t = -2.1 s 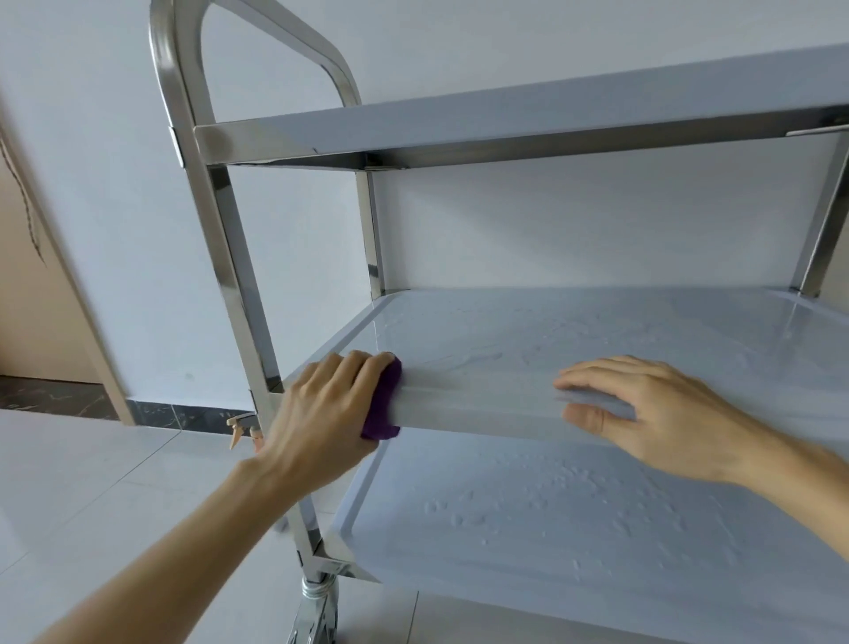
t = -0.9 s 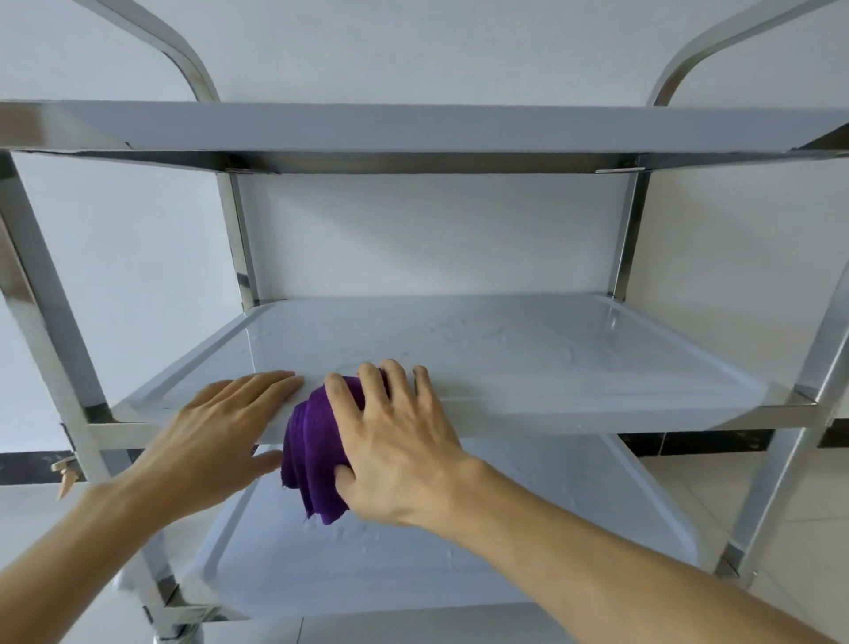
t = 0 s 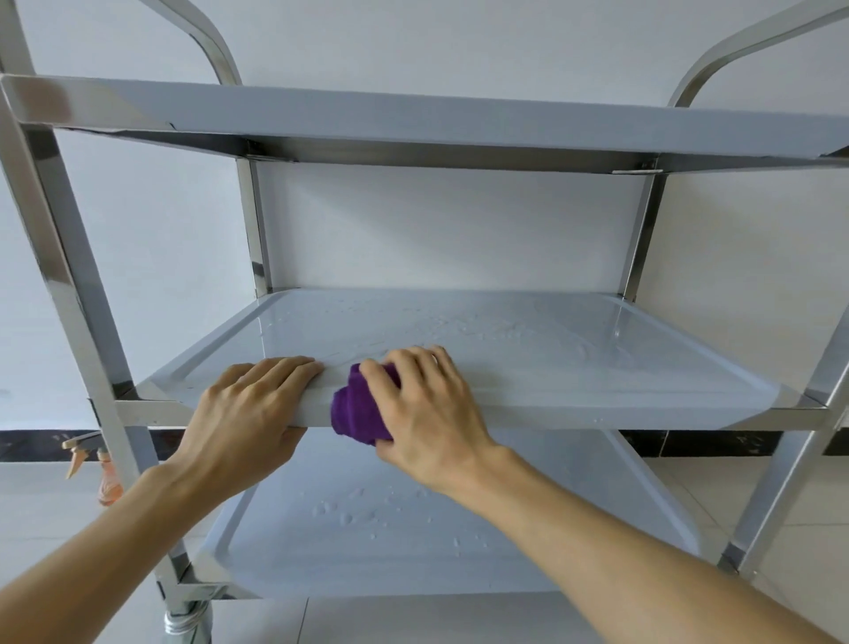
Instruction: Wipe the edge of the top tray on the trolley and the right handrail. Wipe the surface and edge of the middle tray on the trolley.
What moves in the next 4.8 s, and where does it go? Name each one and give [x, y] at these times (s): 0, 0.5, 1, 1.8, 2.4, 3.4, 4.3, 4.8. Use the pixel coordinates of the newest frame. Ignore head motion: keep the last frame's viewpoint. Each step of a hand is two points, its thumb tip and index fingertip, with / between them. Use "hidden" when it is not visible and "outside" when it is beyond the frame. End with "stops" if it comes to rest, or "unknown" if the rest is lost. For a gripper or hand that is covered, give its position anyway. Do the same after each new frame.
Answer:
purple cleaning cloth: [361, 405] [661, 409] [567, 407] outside outside [743, 303] [641, 364] [581, 362]
left hand: [289, 428]/[310, 379] [429, 445]/[437, 355] [474, 428]/[468, 385] [690, 412]/[673, 356] [680, 412]/[642, 396] [703, 324]/[674, 325] [533, 337]/[536, 331] [477, 343]/[477, 341]
right hand: [383, 437]/[372, 367] [660, 454]/[653, 371] [589, 442]/[570, 370] outside outside [727, 286]/[747, 270] [652, 304]/[654, 300] [541, 327]/[549, 326]

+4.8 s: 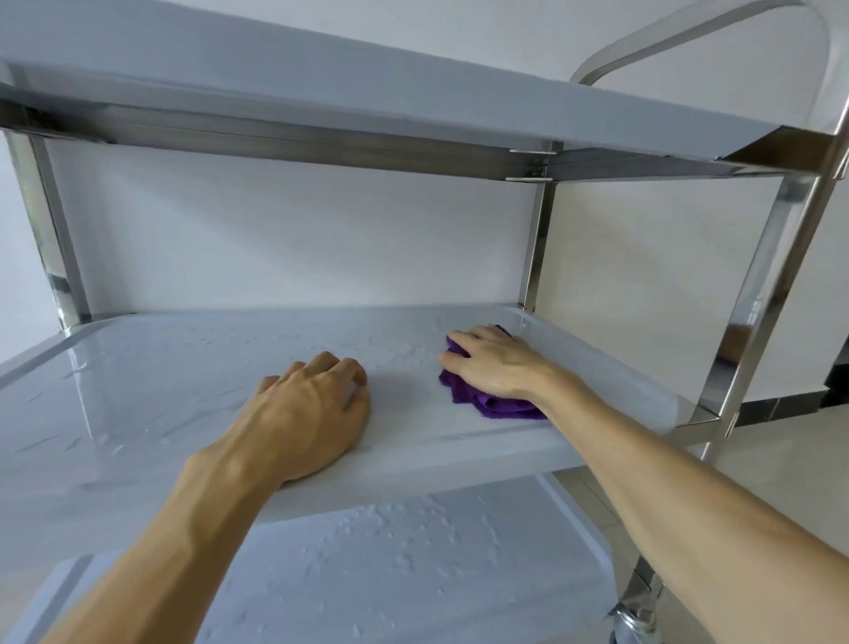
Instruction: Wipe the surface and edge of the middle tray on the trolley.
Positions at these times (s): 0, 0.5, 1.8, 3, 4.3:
purple cleaning cloth: [488, 388] [593, 400] [555, 362] [441, 343] [269, 421]
left hand: [365, 380]/[368, 375] [359, 377]/[368, 373] [394, 357]/[383, 361] [395, 359]/[391, 357] [179, 388]/[207, 387]
right hand: [443, 351]/[452, 347] [557, 371]/[533, 362] [527, 345]/[509, 329] [427, 334]/[408, 319] [265, 407]/[231, 378]

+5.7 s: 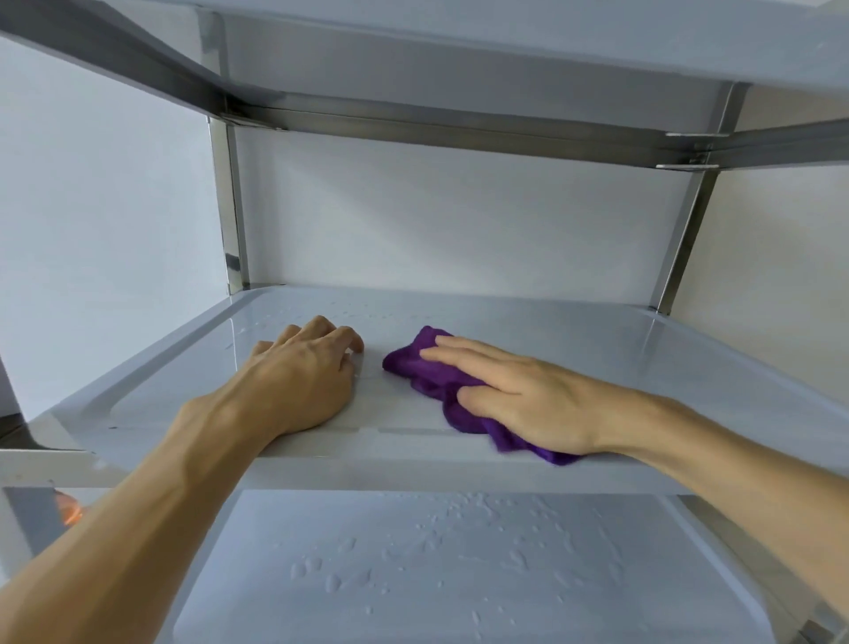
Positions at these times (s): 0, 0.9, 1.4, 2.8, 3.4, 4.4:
purple cleaning cloth: [458, 393] [522, 333] [395, 322] [468, 417] [278, 432] [358, 433]
left hand: [348, 344]/[368, 342] [360, 336]/[372, 338] [357, 339]/[372, 332] [486, 358]/[454, 355] [326, 349]/[332, 347] [413, 369]/[422, 335]
right hand: [464, 388]/[424, 346] [519, 330]/[486, 315] [397, 321]/[366, 306] [533, 365]/[503, 361] [495, 354]/[471, 356] [469, 366]/[468, 367]

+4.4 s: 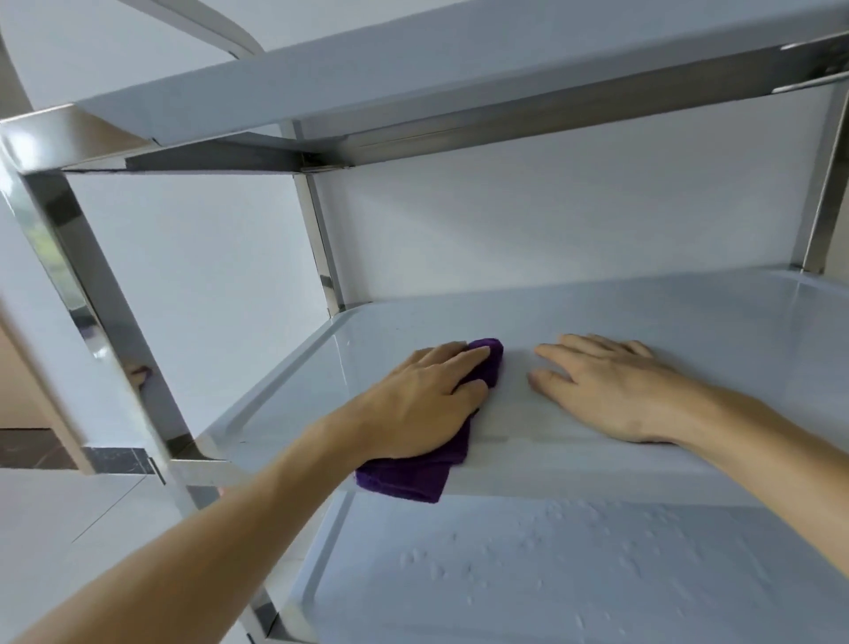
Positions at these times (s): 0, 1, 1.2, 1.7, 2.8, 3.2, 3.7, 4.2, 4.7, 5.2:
purple cleaning cloth: [431, 438] [412, 365] [336, 343] [454, 343] [285, 511] [293, 491] [112, 568] outside [235, 577] outside
left hand: [475, 376]/[485, 341] [433, 332]/[450, 310] [351, 315]/[361, 301] [478, 319]/[495, 298] [340, 438]/[356, 391] [322, 477]/[327, 406] [96, 566]/[46, 528] [262, 601]/[220, 573] [256, 544]/[189, 526] outside/[240, 615]
right hand: [533, 368]/[540, 366] [487, 370]/[489, 342] [484, 373]/[487, 339] [481, 369]/[480, 339] [447, 402]/[447, 393] [424, 612]/[410, 600] outside/[351, 618] outside/[353, 608] outside/[356, 594] [475, 580]/[456, 556]

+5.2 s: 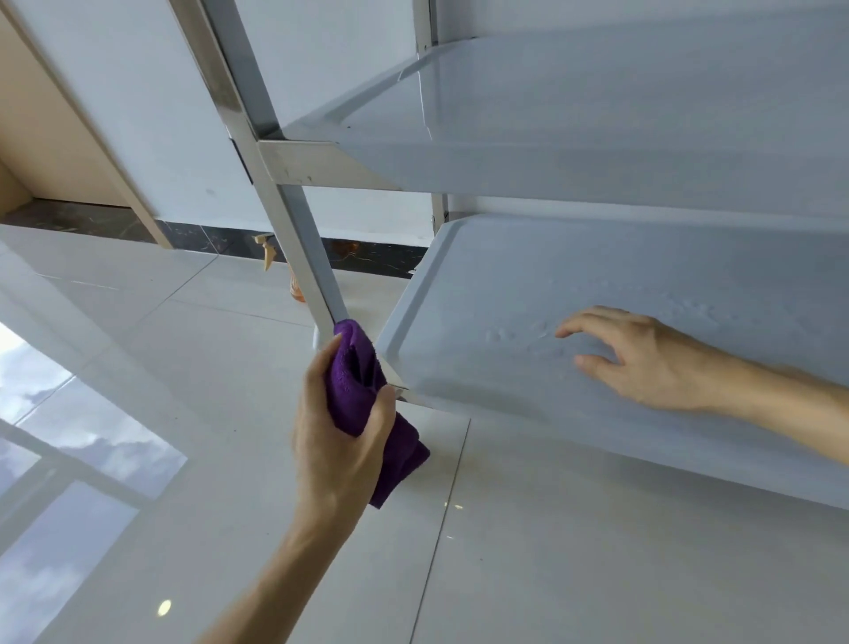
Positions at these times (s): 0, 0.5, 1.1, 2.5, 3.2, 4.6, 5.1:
purple cleaning cloth: [369, 409] [436, 370] [573, 391] [552, 311] [551, 289] [612, 308] [591, 286]
left hand: [387, 395]/[345, 341] [469, 370]/[447, 319] [596, 373]/[604, 327] [574, 283]/[580, 255] [568, 258]/[575, 237] [540, 301]/[540, 282] [538, 299]/[541, 282]
right hand: [578, 361]/[557, 339] [694, 399]/[699, 376] [710, 380]/[693, 348] [612, 326]/[601, 307] [615, 328]/[605, 318] [597, 292]/[582, 260] [573, 275]/[570, 251]

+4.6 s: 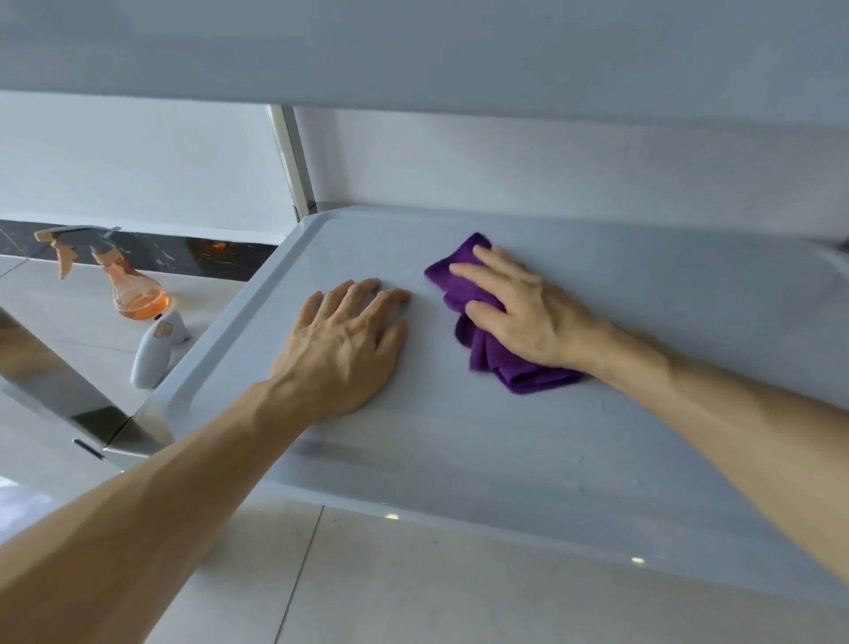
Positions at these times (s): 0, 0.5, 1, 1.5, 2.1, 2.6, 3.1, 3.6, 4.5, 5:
purple cleaning cloth: [494, 321] [472, 293] [691, 333] [617, 489] [568, 504] outside outside [746, 420] outside [657, 286]
left hand: [398, 316]/[405, 291] [396, 313]/[406, 290] [438, 333]/[438, 298] [473, 374]/[479, 342] [459, 375]/[473, 344] [498, 383]/[514, 354] [676, 410]/[675, 357] [695, 417]/[685, 387] [704, 423]/[661, 377] [705, 422]/[666, 368]
right hand: [474, 302]/[457, 261] [448, 280]/[447, 249] [678, 303]/[665, 268] [617, 477]/[569, 413] [561, 528]/[544, 444] [838, 633]/[823, 486] outside [712, 421]/[706, 352] [833, 329]/[811, 291] [648, 281]/[630, 252]

